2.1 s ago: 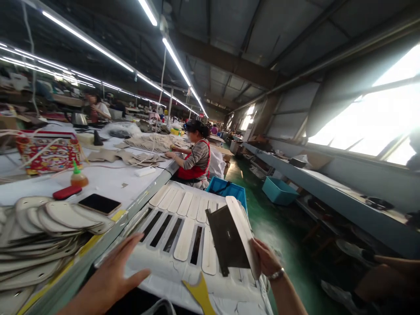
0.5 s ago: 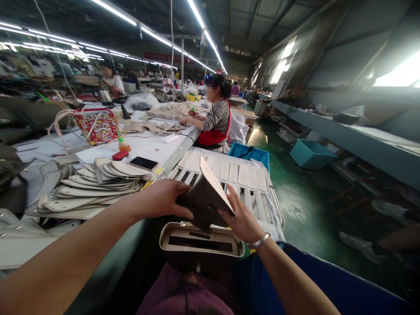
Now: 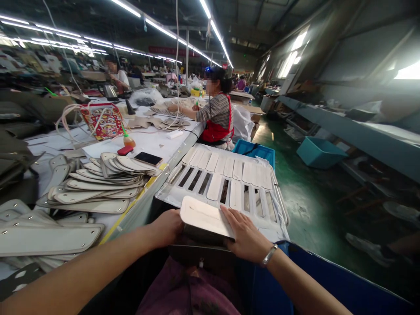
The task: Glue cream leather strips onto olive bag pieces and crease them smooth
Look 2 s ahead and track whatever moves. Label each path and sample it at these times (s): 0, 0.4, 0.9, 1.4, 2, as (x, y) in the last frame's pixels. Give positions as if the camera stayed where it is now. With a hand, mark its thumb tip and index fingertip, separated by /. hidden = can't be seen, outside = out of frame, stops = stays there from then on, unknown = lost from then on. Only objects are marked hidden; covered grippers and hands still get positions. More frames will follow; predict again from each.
cream leather strip with olive panel: (206, 220) (207, 228) (195, 231) (198, 240) (193, 237)
olive handbag with cream lining: (202, 254) (200, 255) (196, 255) (189, 246) (191, 238)
left hand: (189, 231)/(195, 227) (193, 235)/(202, 230) (171, 250)/(171, 254) (167, 247)/(167, 250) (170, 246)/(170, 247)
right hand: (228, 240)/(222, 207) (227, 251)/(219, 212) (212, 246)/(204, 221) (216, 257)/(205, 230) (206, 258)/(199, 228)

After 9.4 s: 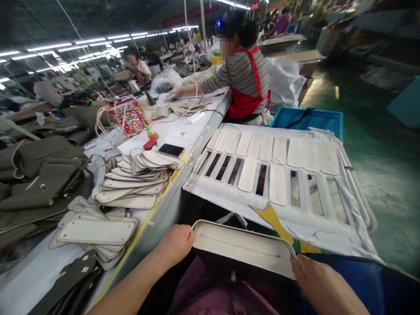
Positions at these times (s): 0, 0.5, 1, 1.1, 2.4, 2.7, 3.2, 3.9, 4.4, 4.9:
cream leather strip with olive panel: (243, 249) (243, 249) (242, 251) (242, 251) (242, 250) (242, 250) (241, 251) (237, 251) (232, 249) (232, 251)
olive handbag with cream lining: (238, 267) (239, 268) (238, 269) (238, 269) (238, 270) (238, 270) (237, 270) (235, 272) (231, 261) (231, 262)
left hand: (192, 230)/(190, 242) (192, 231)/(192, 244) (195, 235)/(192, 241) (194, 236)/(192, 241) (194, 233)/(191, 241) (194, 235)/(192, 242) (192, 230)/(191, 238) (202, 240)/(193, 241) (267, 291)/(282, 268) (260, 284)/(278, 264)
right hand: (296, 267)/(295, 280) (295, 263)/(296, 278) (293, 261)/(297, 279) (293, 261)/(297, 280) (297, 265)/(297, 278) (298, 270)/(295, 278) (300, 273)/(294, 279) (297, 266)/(295, 279) (297, 262)/(298, 277) (292, 252)/(291, 277)

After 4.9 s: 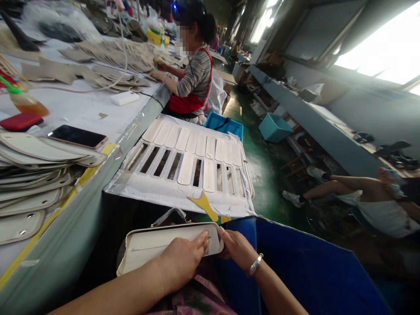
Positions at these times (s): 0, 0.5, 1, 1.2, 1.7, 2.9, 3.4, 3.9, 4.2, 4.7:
cream leather strip with olive panel: (172, 246) (170, 247) (171, 246) (172, 246) (169, 246) (174, 248) (177, 253) (180, 255) (179, 255) (178, 251)
olive handbag with cream lining: (171, 257) (168, 259) (170, 258) (170, 257) (167, 256) (174, 258) (178, 269) (178, 276) (178, 276) (177, 269)
left hand: (196, 265)/(210, 240) (198, 278)/(209, 243) (199, 279)/(209, 241) (201, 279)/(211, 241) (197, 274)/(210, 238) (132, 245)/(151, 217) (181, 242)/(202, 236) (196, 242)/(201, 230) (198, 246)/(201, 231) (198, 248)/(199, 226)
right hand: (218, 227)/(217, 246) (220, 236)/(221, 248) (220, 230)/(219, 243) (221, 231)/(221, 242) (214, 234)/(222, 243) (215, 238)/(214, 230) (213, 238)/(205, 229) (214, 241)/(205, 232) (213, 233)/(208, 237) (204, 232)/(200, 231)

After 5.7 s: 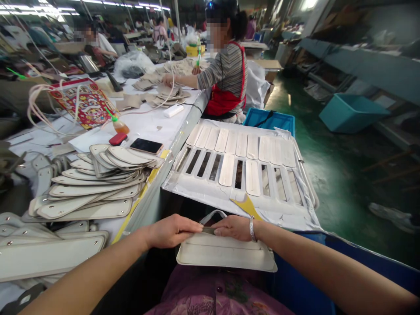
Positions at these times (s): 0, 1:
right hand: (215, 234)/(206, 233) (249, 230)/(241, 215)

